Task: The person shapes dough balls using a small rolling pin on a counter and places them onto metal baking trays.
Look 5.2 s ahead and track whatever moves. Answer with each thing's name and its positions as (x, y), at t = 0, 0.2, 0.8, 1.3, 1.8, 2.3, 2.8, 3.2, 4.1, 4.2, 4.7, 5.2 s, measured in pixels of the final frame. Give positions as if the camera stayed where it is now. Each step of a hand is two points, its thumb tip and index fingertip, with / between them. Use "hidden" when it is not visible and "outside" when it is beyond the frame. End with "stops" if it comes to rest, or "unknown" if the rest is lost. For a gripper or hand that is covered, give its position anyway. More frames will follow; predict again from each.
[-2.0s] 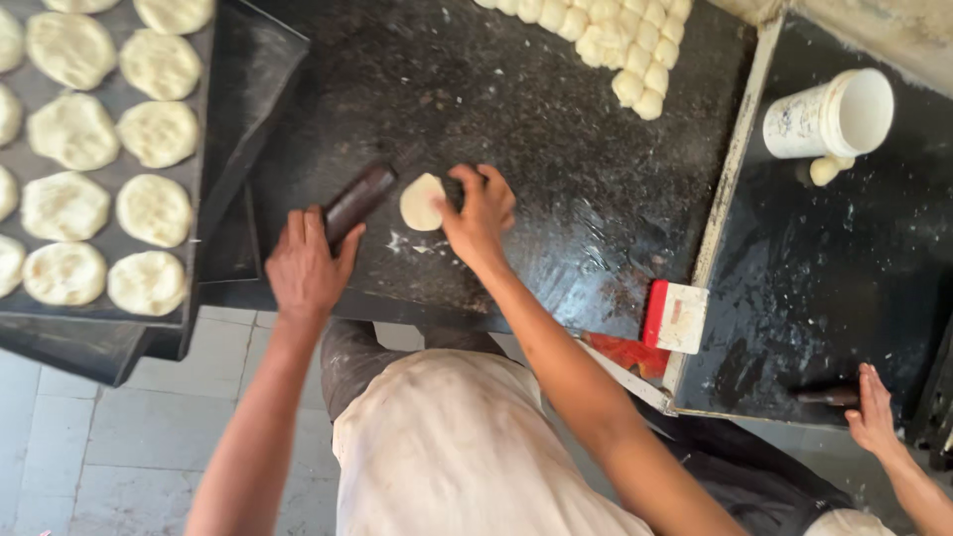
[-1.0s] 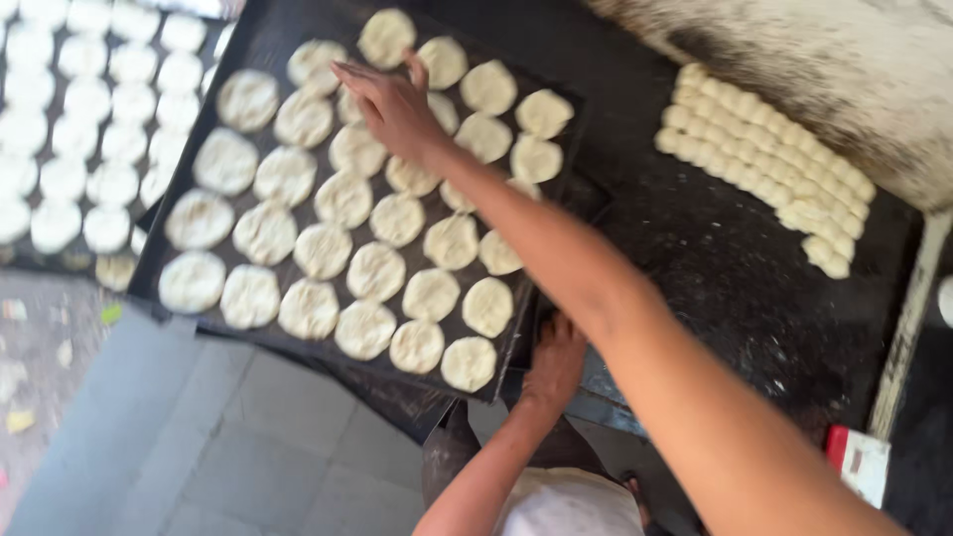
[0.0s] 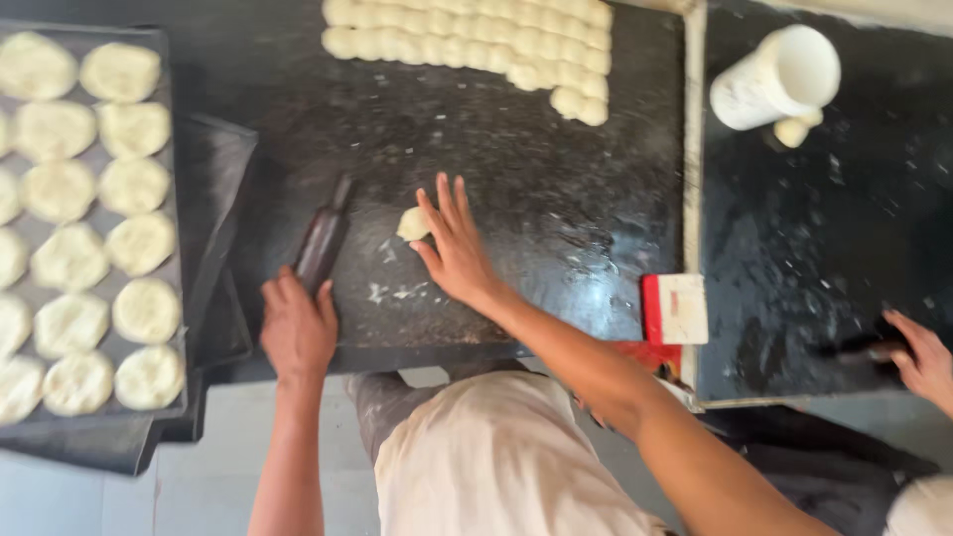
dark wooden rolling pin: (317, 250) (322, 241) (356, 262) (315, 257) (341, 250) (336, 260) (331, 269) (336, 247) (368, 288) (330, 262) (315, 245) (345, 269)
pale dough piece: (415, 223) (407, 229) (381, 248) (372, 242) outside outside hidden hidden hidden hidden hidden outside
pale dough piece: (566, 101) (566, 101) (566, 101) (566, 101) (566, 101) (566, 101) (566, 101) (475, 131) (395, 251) (394, 246) (110, 179) hidden
left hand: (325, 274)/(284, 262) (330, 274)/(291, 259) (359, 274)/(319, 258) (326, 285)/(294, 271) (341, 279)/(323, 257) (354, 287)/(347, 256) (328, 301)/(298, 286) (342, 268)/(298, 265) (363, 289)/(329, 257) (340, 287)/(304, 275) (327, 279)/(296, 263) (345, 301)/(324, 273)
right hand: (406, 236)/(397, 198) (400, 188)/(382, 167) (397, 212)/(392, 198) (384, 248)/(394, 232) outside outside (416, 167)/(437, 195) (491, 155)/(479, 126) (410, 215)/(408, 192) (400, 237)/(403, 207) (96, 178)/(100, 175) unknown

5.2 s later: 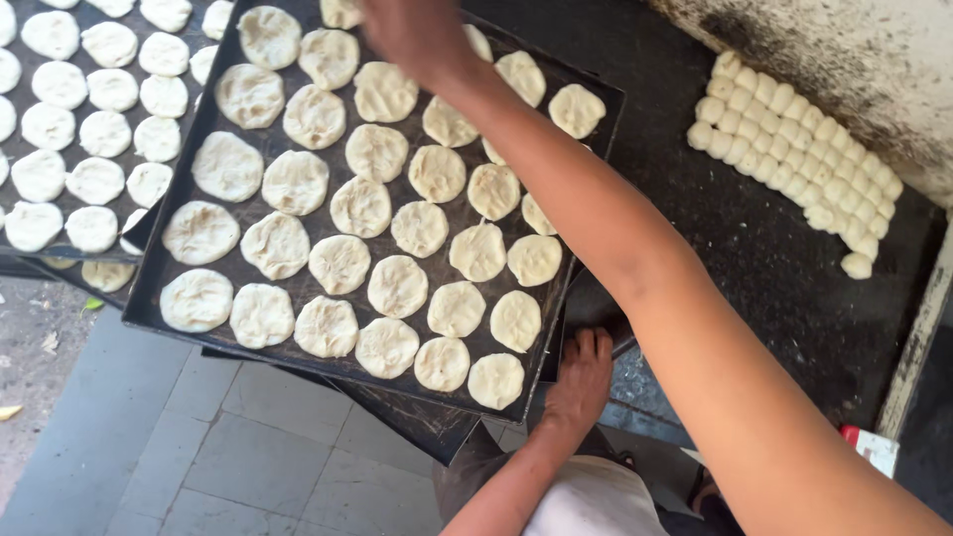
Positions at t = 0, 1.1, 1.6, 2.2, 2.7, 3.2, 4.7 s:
dark wooden rolling pin: (614, 338) (611, 328) (622, 323) (648, 376) (604, 320) (619, 329) (655, 348)
metal baking tray of dough rounds: (387, 179) (387, 179) (387, 179) (387, 179) (387, 179) (387, 179) (5, 125)
pale dough piece: (329, 58) (329, 58) (329, 58) (329, 58) (329, 58) (329, 58) outside
pale dough piece: (270, 36) (270, 36) (270, 36) (270, 36) (270, 36) (270, 36) outside
pale dough piece: hidden hidden hidden hidden hidden outside (48, 17)
pale dough piece: (856, 265) (694, 328) (645, 337) (644, 332) (541, 266) outside outside
left hand: (599, 364)/(591, 334) (615, 349)/(577, 334) (624, 347)/(597, 330) (656, 384)/(626, 356) (613, 339)/(584, 317) (622, 351)/(603, 316) outside

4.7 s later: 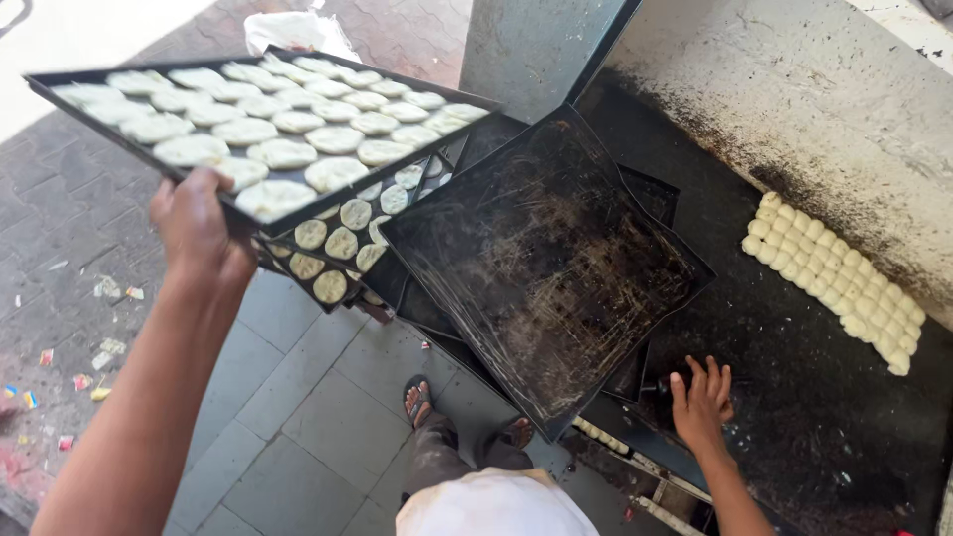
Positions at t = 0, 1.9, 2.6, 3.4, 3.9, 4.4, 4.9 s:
dark wooden rolling pin: (677, 389) (685, 358) (691, 350) (725, 403) (710, 389) (697, 376) (726, 392)
pale dough piece: hidden (854, 316) (785, 398) (785, 398) (726, 419) (635, 401) (678, 441)
left hand: (227, 182)/(211, 148) (684, 378)/(671, 346) (681, 375)/(680, 337) (728, 418)/(721, 383) (672, 402)/(662, 386) (691, 402)/(682, 379) (733, 412)/(703, 389)
right hand: (672, 375)/(685, 356) (807, 331)/(806, 312) (736, 405)/(771, 368) (774, 369)/(771, 355) (698, 404)/(687, 396) (621, 396)/(614, 396) (807, 281)/(804, 264)

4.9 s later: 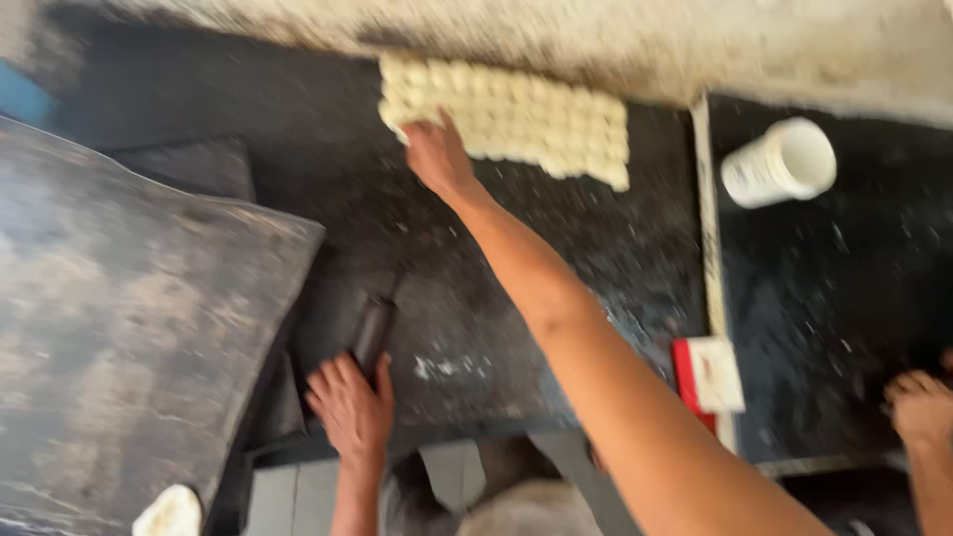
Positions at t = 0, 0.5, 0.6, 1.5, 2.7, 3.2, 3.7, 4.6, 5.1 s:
dark wooden rolling pin: (369, 339) (388, 353) (406, 376) outside outside outside outside outside outside
pale dough piece: (408, 131) (440, 280) hidden hidden hidden hidden hidden hidden hidden
left hand: (383, 356)/(343, 354) (400, 375)/(371, 370) (418, 408)/(386, 397) outside outside outside outside outside outside
right hand: (412, 149)/(399, 132) (421, 297)/(415, 264) (374, 282)/(364, 253) outside outside outside outside outside outside

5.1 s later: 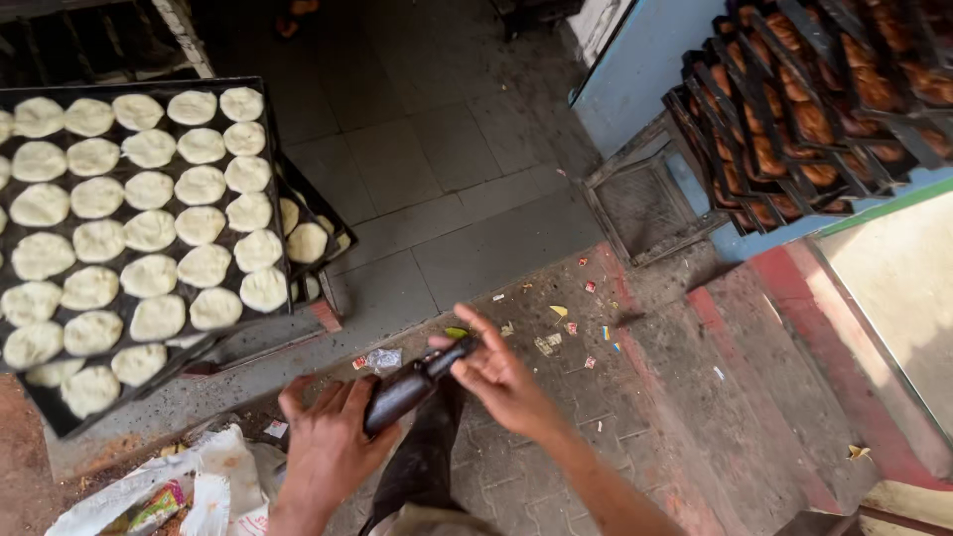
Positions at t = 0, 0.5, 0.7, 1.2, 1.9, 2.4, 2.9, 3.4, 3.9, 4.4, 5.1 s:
dark wooden rolling pin: (393, 398) (508, 115) (478, 36) outside outside outside outside outside outside outside outside
left hand: (392, 423)/(371, 380) (528, 137)/(500, 112) (506, 55)/(474, 36) outside outside outside outside outside outside outside outside
right hand: (459, 363)/(456, 315) (641, 144)/(631, 139) (591, 73)/(580, 76) outside outside outside outside outside outside outside outside

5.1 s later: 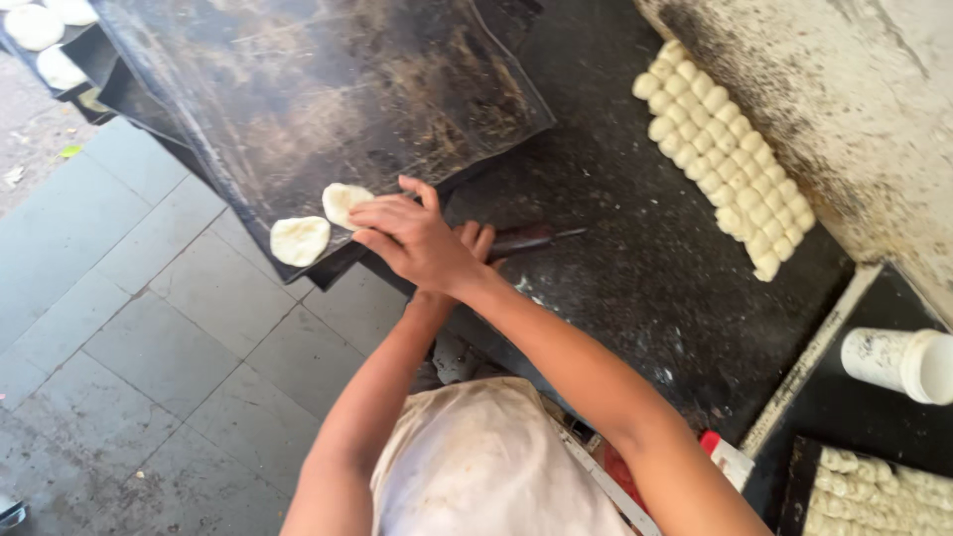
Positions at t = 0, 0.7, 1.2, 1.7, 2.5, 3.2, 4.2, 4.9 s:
dark wooden rolling pin: (509, 241) (535, 235) (528, 228) (533, 224) (543, 242) (542, 248) (566, 264) (522, 247)
pale dough piece: (347, 205) (363, 226) stops
pale dough piece: hidden hidden hidden hidden (773, 254) (623, 241) (582, 287) (563, 277)
left hand: (492, 257)/(483, 227) (519, 254)/(515, 219) (515, 251)/(508, 214) (511, 251)/(511, 210) (527, 254)/(523, 222) (528, 255)/(522, 222) (569, 288)/(563, 238) (511, 272)/(498, 242)
right hand: (369, 238)/(365, 225) (527, 308)/(535, 284) (520, 312)/(526, 308) (445, 245)/(449, 223) (785, 249)/(794, 239) (615, 251)/(616, 236) (610, 255)/(607, 247) (550, 275)/(551, 264)

